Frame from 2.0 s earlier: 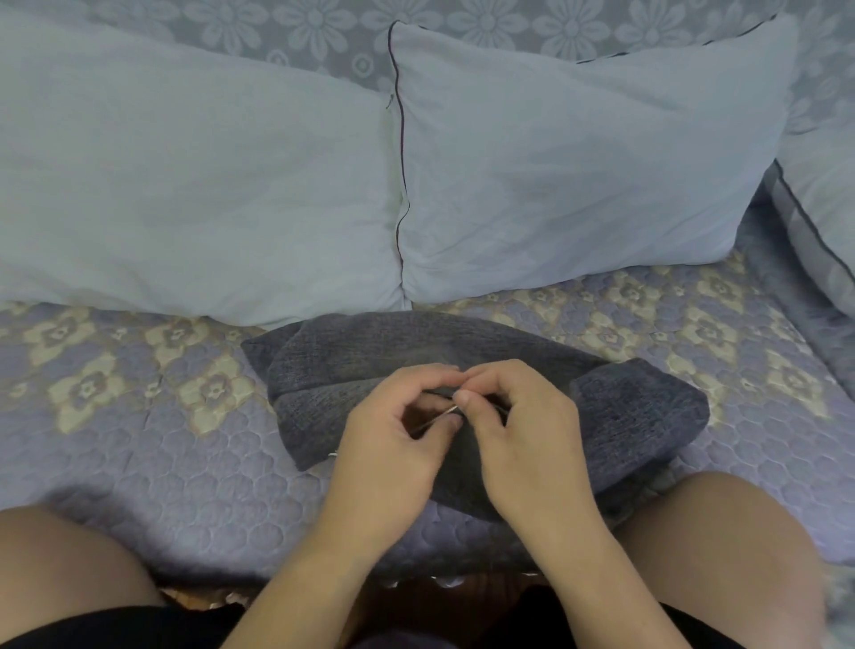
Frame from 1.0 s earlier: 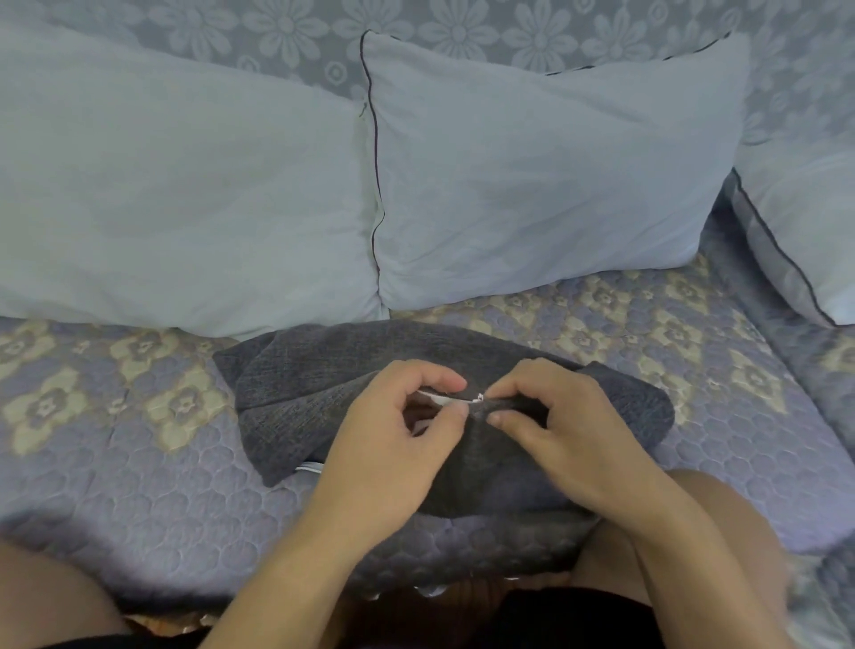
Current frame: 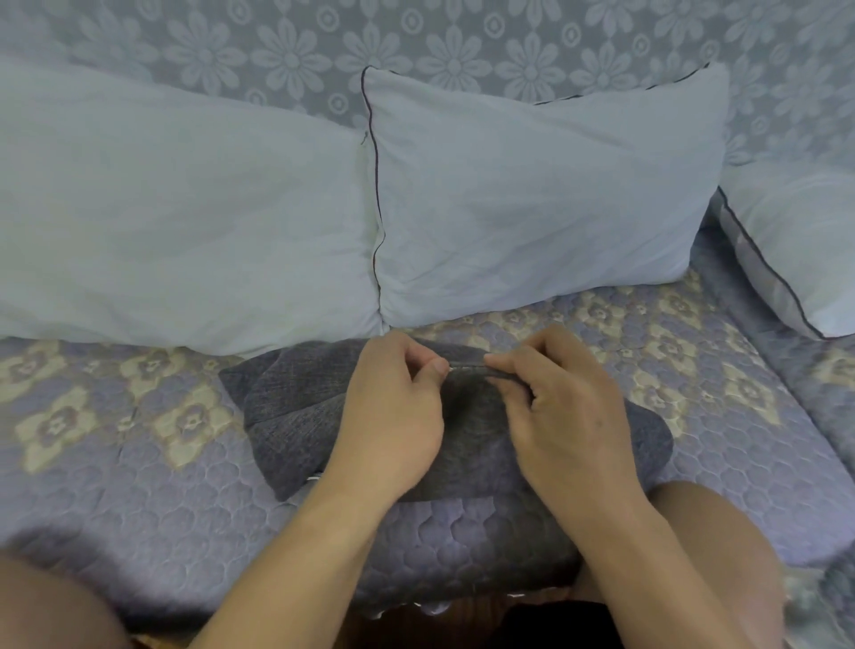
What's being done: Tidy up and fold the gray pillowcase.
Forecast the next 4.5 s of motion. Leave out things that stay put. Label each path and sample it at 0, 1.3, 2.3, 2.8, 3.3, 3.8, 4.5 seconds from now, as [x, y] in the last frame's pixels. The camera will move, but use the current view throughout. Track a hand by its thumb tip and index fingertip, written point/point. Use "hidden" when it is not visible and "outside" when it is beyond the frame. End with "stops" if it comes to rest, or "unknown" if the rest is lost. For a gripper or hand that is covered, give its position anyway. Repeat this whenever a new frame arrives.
gray zippered pillowcase: [461, 422] [452, 430] [462, 433] [527, 332] [489, 388] [459, 437] [449, 437]
left hand: [432, 353]/[436, 366] [447, 398]/[455, 376] [468, 421]/[448, 352] [507, 362]/[415, 267] [247, 301]/[286, 293] [447, 413]/[445, 405] [409, 409]/[415, 427]
right hand: [502, 372]/[497, 364] [486, 369]/[489, 397] [512, 420]/[500, 408] [557, 228]/[594, 258] [537, 325]/[536, 309] [460, 397]/[455, 414] [438, 422]/[431, 429]

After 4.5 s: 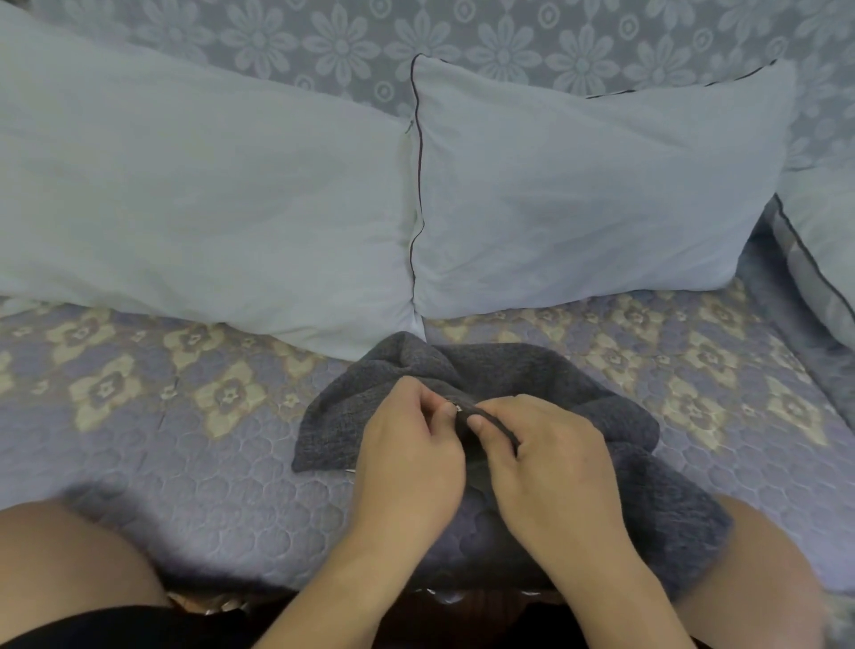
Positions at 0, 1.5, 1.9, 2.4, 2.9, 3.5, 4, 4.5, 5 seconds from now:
gray zippered pillowcase: [488, 428] [472, 429] [474, 426] [474, 425] [486, 426] [489, 356] [310, 359] [336, 396] [334, 390]
left hand: [447, 398]/[453, 415] [450, 395]/[449, 422] [441, 408]/[436, 436] [434, 407]/[427, 435] [473, 420]/[474, 394] [372, 247]/[397, 245] [149, 283]/[162, 296] [274, 434]/[231, 437] [233, 379]/[225, 408]
right hand: [479, 412]/[469, 419] [454, 421]/[463, 428] [457, 424]/[454, 439] [466, 427]/[468, 447] [474, 412]/[473, 405] [611, 255]/[609, 284] [719, 290]/[716, 301] [406, 334]/[433, 323] [257, 378]/[263, 378]

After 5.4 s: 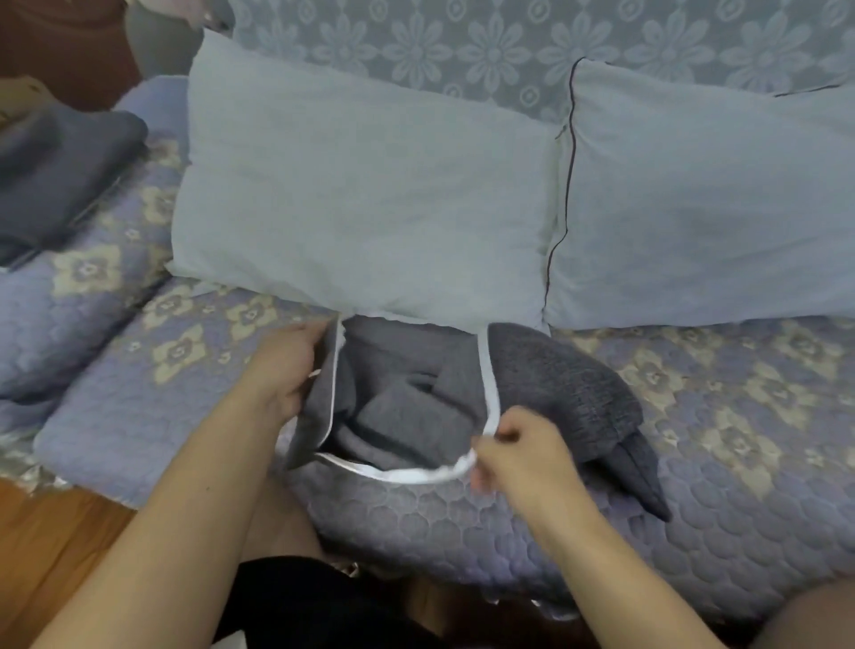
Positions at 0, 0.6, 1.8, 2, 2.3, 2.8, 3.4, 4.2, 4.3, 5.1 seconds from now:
gray zippered pillowcase: [461, 397] [476, 430] [464, 437] [467, 439] [465, 438] [481, 438] [485, 437] [481, 438] [486, 436] [505, 445]
left hand: [336, 322]/[349, 332] [517, 382]/[496, 356] [562, 396]/[562, 381] [569, 402]/[561, 400] [555, 392]/[559, 409] [492, 394]/[501, 404] [443, 378]/[441, 382] [416, 260]/[415, 264] [427, 249]/[425, 255] [574, 359]/[574, 367]
right hand: [475, 451]/[480, 457] [558, 347]/[564, 353] [609, 379]/[577, 380] [608, 381]/[578, 382] [605, 377]/[577, 381] [637, 364]/[614, 363] [660, 355]/[632, 353] [656, 355]/[629, 355] [651, 353]/[624, 354] [660, 350]/[635, 350]

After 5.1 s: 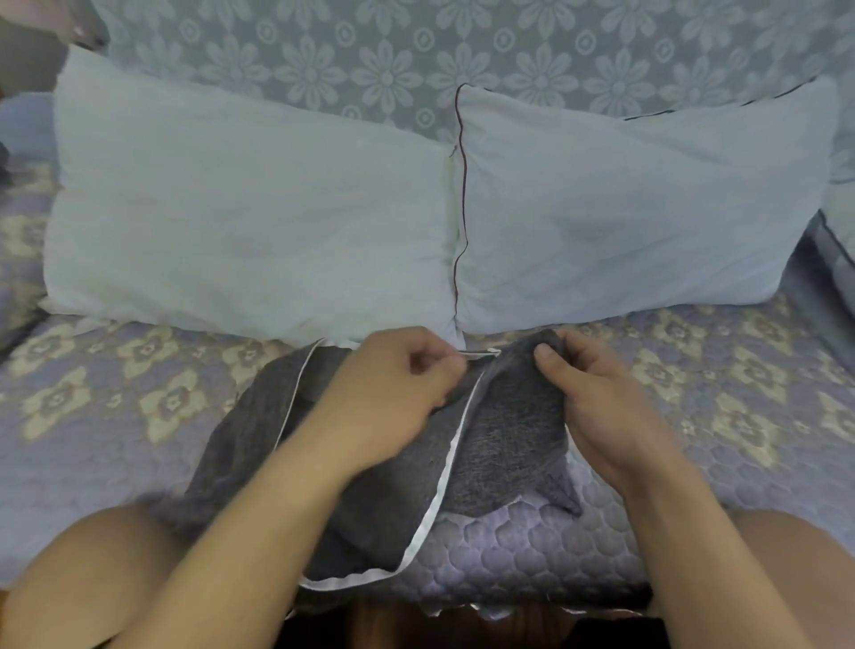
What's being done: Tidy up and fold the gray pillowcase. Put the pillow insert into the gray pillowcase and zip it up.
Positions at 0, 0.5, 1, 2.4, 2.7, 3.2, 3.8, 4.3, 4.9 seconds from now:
gray zippered pillowcase: [407, 455] [392, 444] [397, 432] [569, 320] outside outside hidden hidden hidden
left hand: [458, 363]/[459, 371] [501, 374]/[507, 372] [465, 334]/[472, 329] [316, 139]/[356, 102] outside outside [594, 302]/[595, 293] outside outside
right hand: [538, 347]/[518, 349] [508, 383]/[500, 365] [547, 316]/[545, 315] [786, 287]/[785, 292] outside unknown

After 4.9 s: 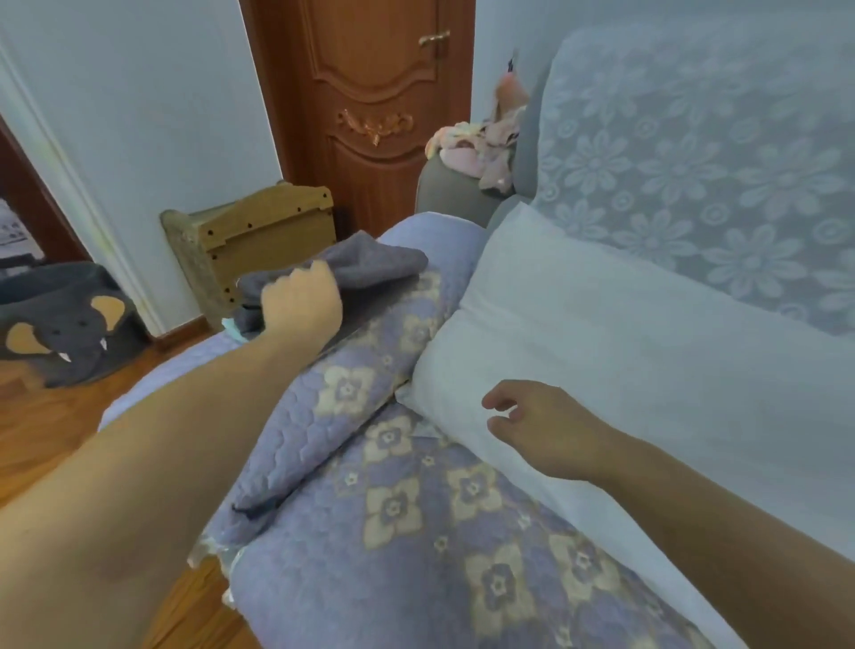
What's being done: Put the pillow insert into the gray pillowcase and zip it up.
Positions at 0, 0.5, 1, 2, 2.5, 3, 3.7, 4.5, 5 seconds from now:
gray zippered pillowcase: [345, 274] outside outside outside outside outside outside outside outside
left hand: [317, 287]/[315, 280] outside outside outside outside outside outside outside outside

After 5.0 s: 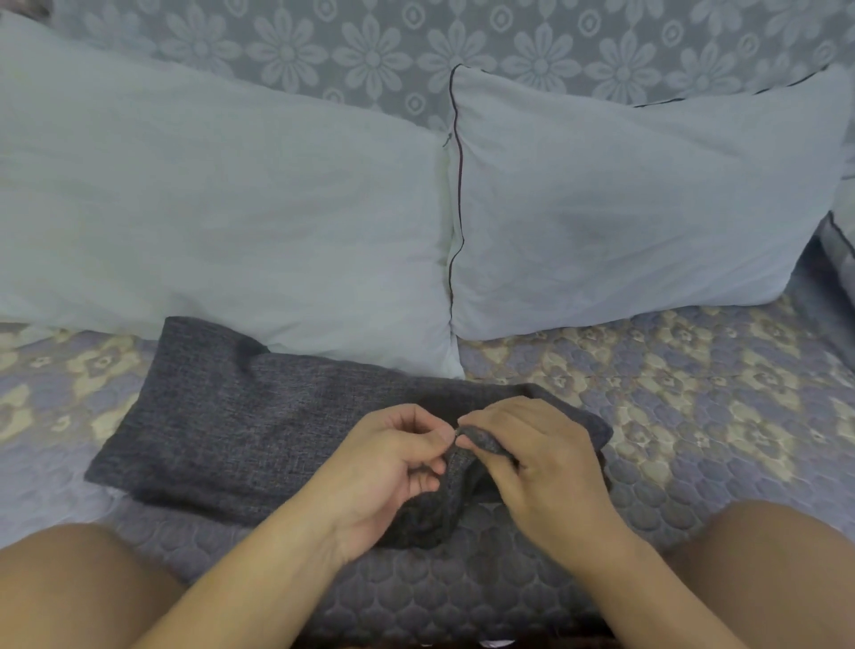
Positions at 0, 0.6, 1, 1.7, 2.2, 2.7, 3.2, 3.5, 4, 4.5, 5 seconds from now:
gray zippered pillowcase: [334, 435] [371, 421] [394, 417] [418, 442] [407, 441] [391, 456] [383, 459] [386, 428] [547, 116] [599, 305] [603, 421]
left hand: [454, 439]/[453, 441] [406, 409]/[405, 416] [266, 363]/[268, 376] [268, 429]/[267, 433] [272, 399]/[281, 394] [246, 383]/[245, 391] [362, 445]/[374, 428] [393, 399]/[352, 409] unknown
right hand: [466, 437]/[461, 426] [474, 404]/[474, 360] [557, 344]/[553, 344] [555, 532]/[533, 522] [360, 497]/[368, 476] [344, 532]/[416, 537] [389, 412]/[378, 438] [465, 278]/[466, 324] outside outside [852, 313]/outside

